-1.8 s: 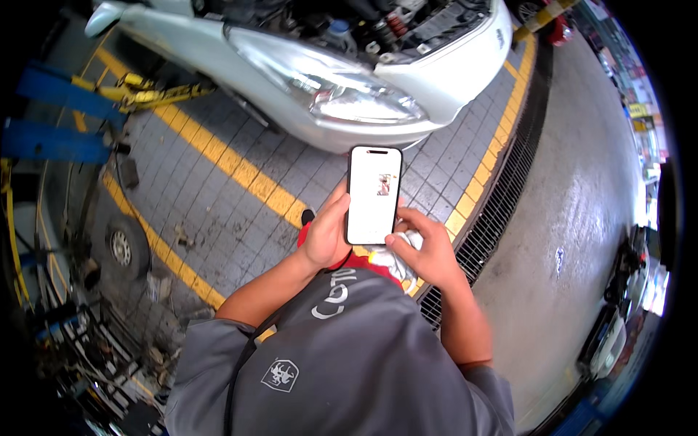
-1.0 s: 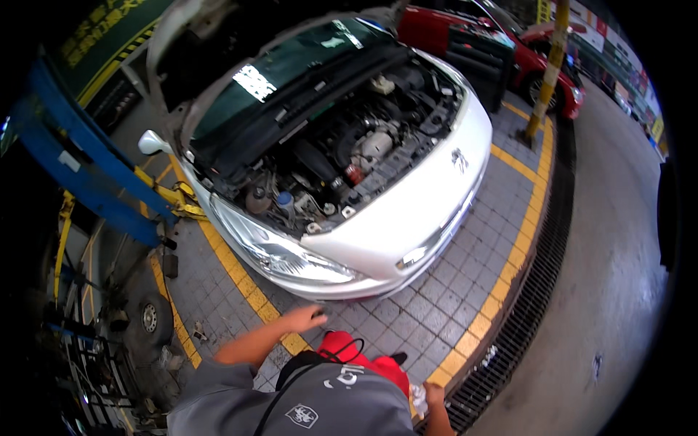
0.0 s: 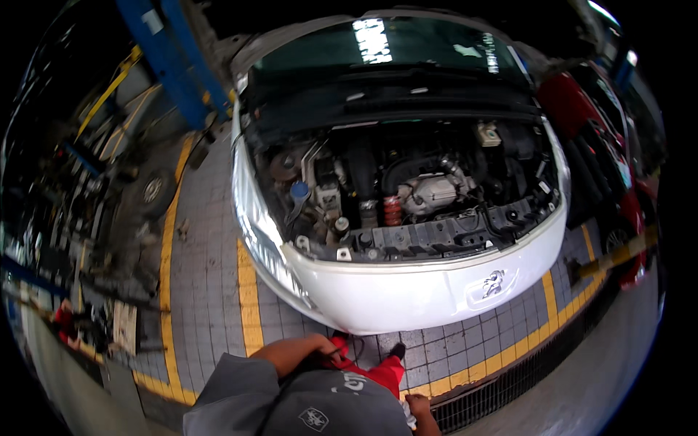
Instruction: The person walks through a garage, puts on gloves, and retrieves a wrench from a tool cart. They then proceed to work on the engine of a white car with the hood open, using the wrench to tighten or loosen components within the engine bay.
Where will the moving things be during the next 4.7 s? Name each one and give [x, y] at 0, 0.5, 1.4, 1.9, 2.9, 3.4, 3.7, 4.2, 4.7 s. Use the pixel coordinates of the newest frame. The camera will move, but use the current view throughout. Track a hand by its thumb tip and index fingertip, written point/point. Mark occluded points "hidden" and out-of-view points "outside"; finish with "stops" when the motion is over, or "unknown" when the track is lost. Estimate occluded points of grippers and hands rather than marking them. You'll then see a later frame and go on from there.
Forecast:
white work glove with yellow cuff: [408, 414] [424, 377] [389, 369] [360, 367] [283, 359] [196, 326] [175, 310] [131, 292] [143, 283]
white work glove with yellow cuff: [385, 398] [428, 380] [393, 374] [363, 381] [299, 368] [210, 330] [190, 309] [185, 225] [163, 218]
left hand: [337, 364]/[333, 364] [325, 433]/[329, 429] [338, 422]/[339, 427] [328, 434]/[330, 428] [279, 360]/[268, 349] [200, 330]/[200, 333] [177, 315]/[182, 318] [131, 297]/[135, 296] [140, 286]/[143, 290]
right hand: [406, 396]/[409, 398] [419, 373]/[420, 373] [388, 353]/[381, 354] [375, 349]/[353, 351] [279, 338]/[277, 352] [208, 328]/[203, 322] [190, 304]/[189, 303] [182, 229]/[183, 229] [164, 203]/[166, 206]

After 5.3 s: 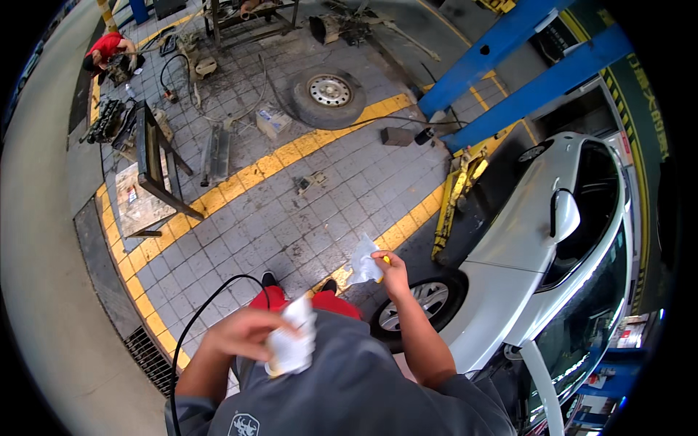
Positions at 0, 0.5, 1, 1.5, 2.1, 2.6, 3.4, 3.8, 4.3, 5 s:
white work glove with yellow cuff: [292, 340] [305, 31] [303, 216] [342, 280] [358, 205] [428, 216] [480, 183] [497, 155] [498, 159] [537, 143]
white work glove with yellow cuff: [365, 262] [368, 243] [353, 260] [376, 233] [397, 252] [415, 256] [502, 204] [515, 159] [486, 162] [528, 142]
left hand: [266, 364]/[296, 333] outside [297, 179]/[307, 179] [337, 276]/[339, 274] [356, 187]/[358, 186] [422, 239]/[433, 226] [479, 184]/[478, 177] [493, 157]/[496, 150] [499, 160]/[498, 162] [536, 142]/[537, 142]
right hand: [377, 259]/[373, 256] [386, 243]/[383, 240] [364, 271]/[360, 267] [384, 230]/[379, 224] [415, 240]/[407, 239] [429, 244]/[421, 243] [509, 212]/[511, 210] [515, 163]/[515, 162] [486, 158]/[482, 158] [529, 144]/[526, 140]

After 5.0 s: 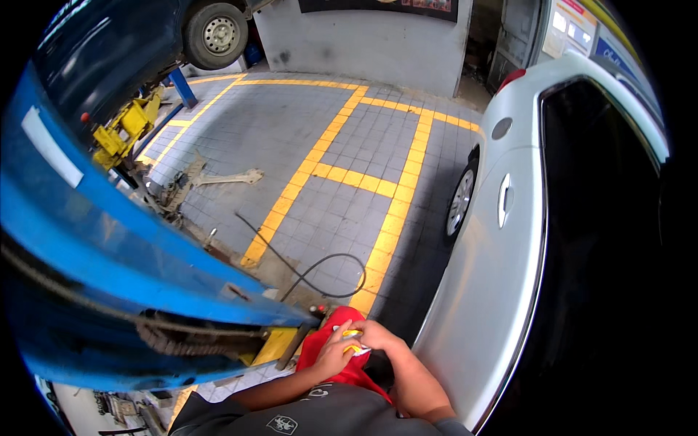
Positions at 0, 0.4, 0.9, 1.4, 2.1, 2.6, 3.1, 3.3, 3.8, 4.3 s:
white work glove with yellow cuff: [356, 349] [408, 254] [405, 155] [422, 103] [465, 77] [487, 69] [496, 58] [489, 52] [479, 47] [459, 37]
white work glove with yellow cuff: [352, 335] [414, 252] [407, 156] [425, 104] [465, 78] [488, 70] [497, 58] [491, 52] [480, 47] [460, 36]
left hand: [353, 348]/[358, 344] [408, 256]/[406, 243] [412, 155]/[409, 162] [424, 103]/[424, 106] [463, 80]/[463, 79] [486, 69]/[489, 71] [497, 59]/[497, 60] [494, 54]/[493, 55] [484, 47]/[483, 49] [463, 37]/[462, 38]
right hand: [354, 340]/[349, 331] [416, 257]/[421, 249] [408, 156]/[410, 160] [426, 102]/[426, 102] [463, 86]/[462, 89] [491, 73]/[489, 72] [498, 63]/[497, 62] [491, 53]/[489, 54] [478, 45]/[476, 46] [458, 35]/[456, 37]

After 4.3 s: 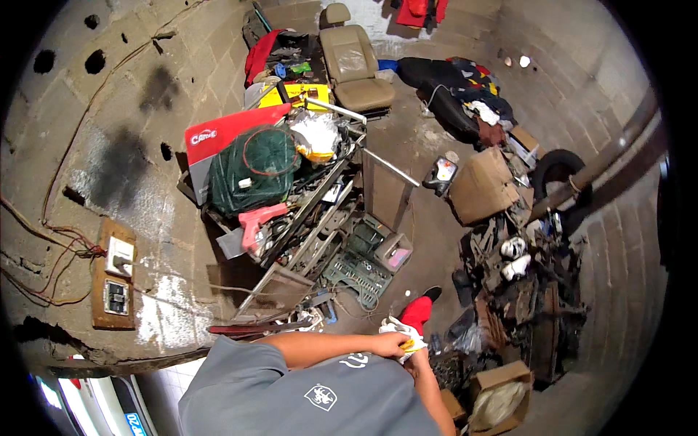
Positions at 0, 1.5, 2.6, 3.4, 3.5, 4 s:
white work glove with yellow cuff: [401, 338] [393, 147] [392, 54] [591, 142] [594, 150] [591, 352]
white work glove with yellow cuff: [406, 340] [396, 146] [393, 51] [582, 134] [585, 143] [588, 338]
small black lighter: hidden hidden [380, 117] [445, 198] [444, 204] [409, 301]
left hand: [401, 356]/[404, 349] [406, 142]/[401, 147] [411, 52]/[402, 55] [603, 148]/[607, 159] [606, 156]/[609, 166] [590, 371]/[586, 379]
right hand: [408, 330]/[395, 325] [358, 94]/[358, 96] [385, 117]/[380, 122] [448, 191]/[447, 201] [449, 198]/[447, 207] [417, 298]/[409, 301]

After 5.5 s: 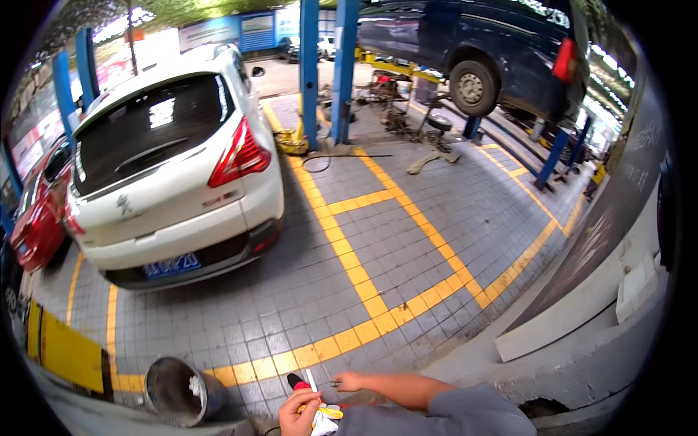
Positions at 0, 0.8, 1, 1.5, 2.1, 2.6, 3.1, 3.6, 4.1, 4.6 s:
white work glove with yellow cuff: [325, 420] hidden hidden hidden [321, 102] [304, 78] [309, 103] [317, 136] [327, 179] [271, 231]
white work glove with yellow cuff: [325, 424] hidden hidden hidden [323, 102] hidden hidden hidden [327, 178] [270, 229]
white cigarette: [312, 383] [357, 126] [363, 127] [351, 87] [278, 264] stops
small black lighter: [335, 384] [369, 281] [358, 247] [366, 208] [338, 121] [309, 80] [312, 82] [313, 91] hidden hidden
left hand: [315, 402]/[318, 396] [347, 134]/[354, 118] [351, 138]/[359, 122] [339, 91]/[344, 83] [313, 99]/[315, 101] [302, 76]/[308, 79] [309, 76]/[307, 78] [313, 88]/[305, 91] [318, 187]/[319, 191] [260, 238]/[261, 238]
right hand: [336, 392]/[336, 387] [362, 280]/[364, 285] [353, 247]/[355, 252] [360, 207]/[361, 211] [332, 121]/[335, 124] [305, 83]/[305, 83] [311, 85]/[309, 85] [314, 96]/[314, 96] [314, 186]/[315, 187] [275, 229]/[275, 232]

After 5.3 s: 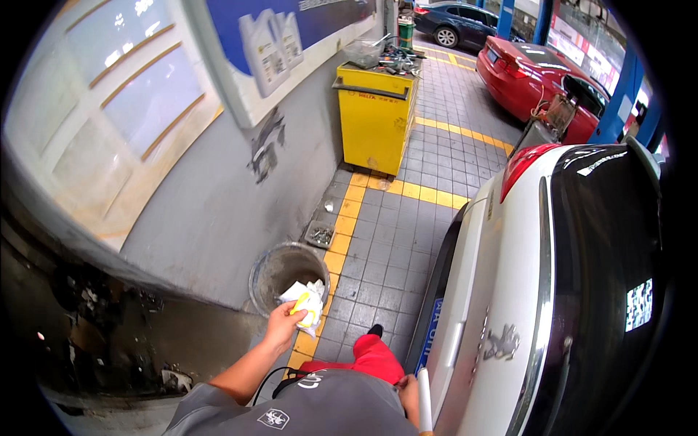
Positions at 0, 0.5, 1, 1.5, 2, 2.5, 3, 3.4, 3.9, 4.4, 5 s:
white work glove with yellow cuff: [306, 307] [383, 217] [420, 148] [441, 93] [449, 84] [455, 83] [460, 101] hidden hidden hidden [434, 78]
white work glove with yellow cuff: [310, 312] [386, 219] [424, 151] [455, 92] [476, 85] [459, 80] [460, 96] [439, 97] [435, 83] [439, 84] [440, 67]
left hand: [307, 313]/[305, 304] [394, 224]/[385, 227] [427, 143]/[427, 149] [438, 98]/[436, 97] [449, 88]/[450, 85] [461, 87]/[459, 86] [458, 100]/[456, 101] [448, 93]/[444, 93] [446, 85]/[443, 86] [453, 84]/[449, 84] [438, 83]/[436, 85]
right hand: [394, 386]/[399, 386] [407, 242]/[409, 239] [427, 152]/[427, 152] [464, 99]/[462, 96] [486, 81]/[479, 81] [464, 84]/[460, 82] [463, 93]/[457, 91] [448, 105]/[449, 109] [433, 78]/[426, 83] [434, 83]/[428, 86] [432, 69]/[428, 69]

